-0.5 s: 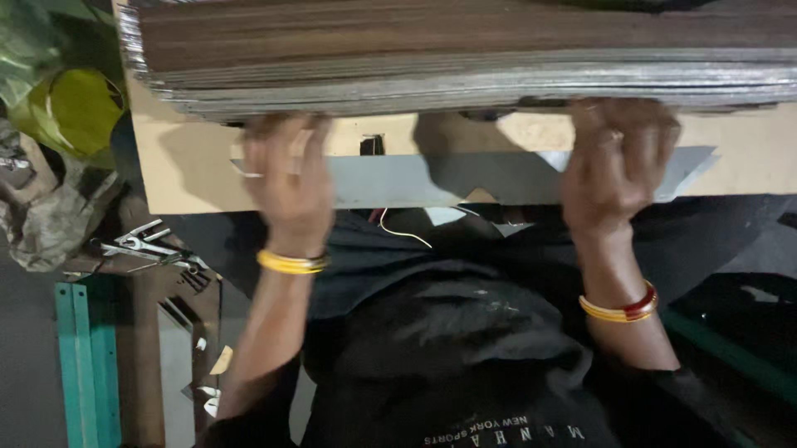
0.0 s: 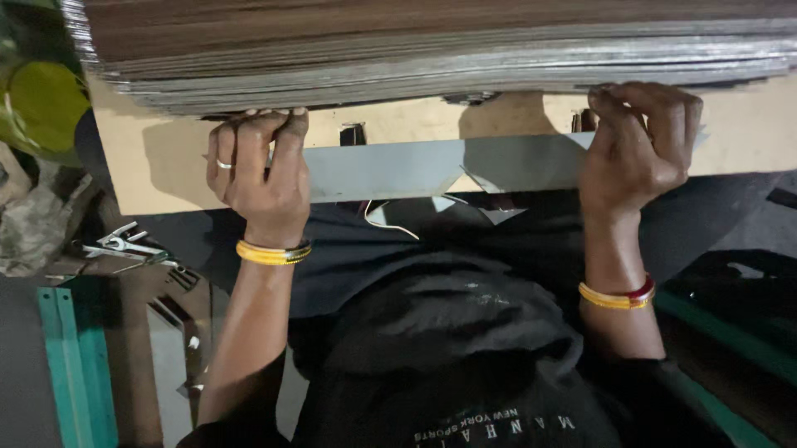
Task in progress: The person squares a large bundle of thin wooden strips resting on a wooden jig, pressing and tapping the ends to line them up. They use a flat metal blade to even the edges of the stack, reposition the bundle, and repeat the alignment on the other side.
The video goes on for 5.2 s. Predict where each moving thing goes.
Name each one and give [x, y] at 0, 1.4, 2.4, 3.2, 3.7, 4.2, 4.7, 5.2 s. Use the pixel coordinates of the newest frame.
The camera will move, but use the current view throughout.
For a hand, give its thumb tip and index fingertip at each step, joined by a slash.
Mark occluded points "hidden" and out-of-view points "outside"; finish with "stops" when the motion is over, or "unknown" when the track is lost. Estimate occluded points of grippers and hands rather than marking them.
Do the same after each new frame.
long grey notched metal strip with pointed ends: [456, 165] [437, 168] [497, 114] [492, 115] [488, 99] [480, 96] [483, 97] [486, 99]
thin metal blade tool with black wrapped handle: hidden hidden hidden hidden hidden hidden [645, 129] [643, 173]
left hand: [298, 110]/[300, 119] [410, 184]/[424, 166] [443, 120]/[455, 106] [444, 114]/[471, 100] [439, 91]/[442, 98] [446, 85]/[449, 81] [450, 90]/[460, 84] [450, 88]/[458, 88]
right hand: [601, 90]/[594, 100] [503, 194]/[487, 147] [793, 84]/outside [768, 81]/[771, 96] [760, 104]/[744, 81] outside [607, 110]/[618, 114] [621, 150]/[610, 160]

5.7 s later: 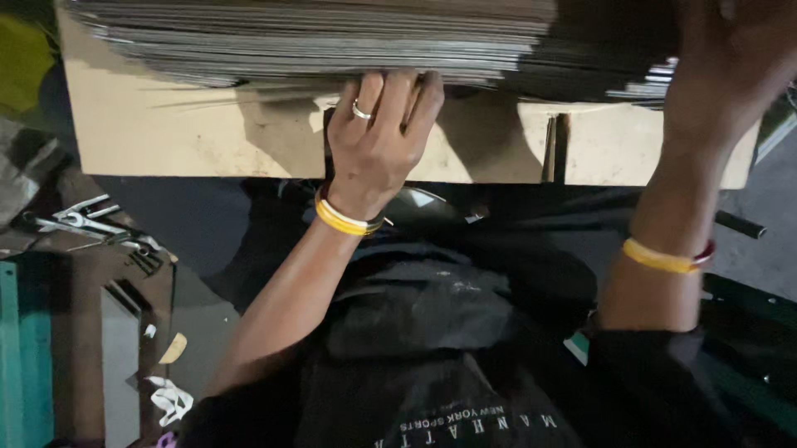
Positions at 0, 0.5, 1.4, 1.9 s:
long grey notched metal strip with pointed ends: [451, 90] [430, 86] [465, 102] [450, 103]
left hand: [420, 87]/[431, 74] [366, 104]/[367, 72] [322, 93]/[317, 107] [322, 109]/[305, 109]

